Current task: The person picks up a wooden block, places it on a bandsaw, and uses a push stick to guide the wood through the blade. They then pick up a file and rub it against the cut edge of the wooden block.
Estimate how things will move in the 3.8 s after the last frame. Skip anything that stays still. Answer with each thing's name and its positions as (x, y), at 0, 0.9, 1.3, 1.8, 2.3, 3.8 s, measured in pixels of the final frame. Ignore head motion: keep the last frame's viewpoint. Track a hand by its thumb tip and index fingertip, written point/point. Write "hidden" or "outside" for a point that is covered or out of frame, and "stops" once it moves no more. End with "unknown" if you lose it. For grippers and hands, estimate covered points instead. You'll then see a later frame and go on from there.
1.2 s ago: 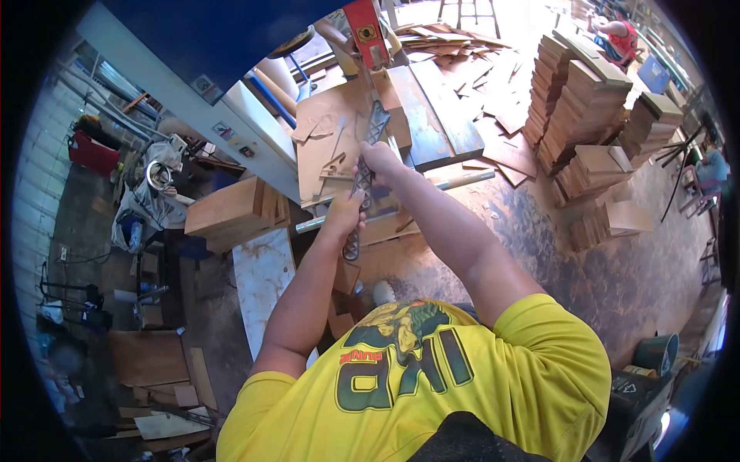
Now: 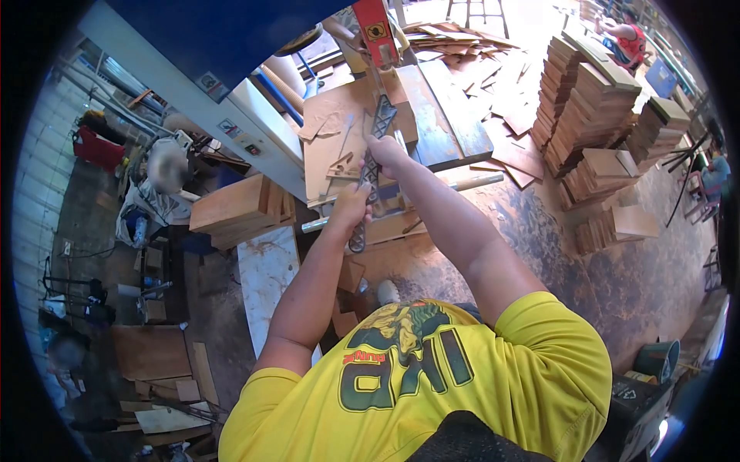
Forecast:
long dark lattice-patterned push stick: (370, 172) (370, 165) (368, 163) (368, 162) (370, 158) (363, 149)
left hand: (370, 184)/(372, 195) (368, 175)/(372, 185) (367, 172)/(371, 181) (366, 169)/(372, 177) (366, 167)/(372, 172) (361, 154)/(365, 161)

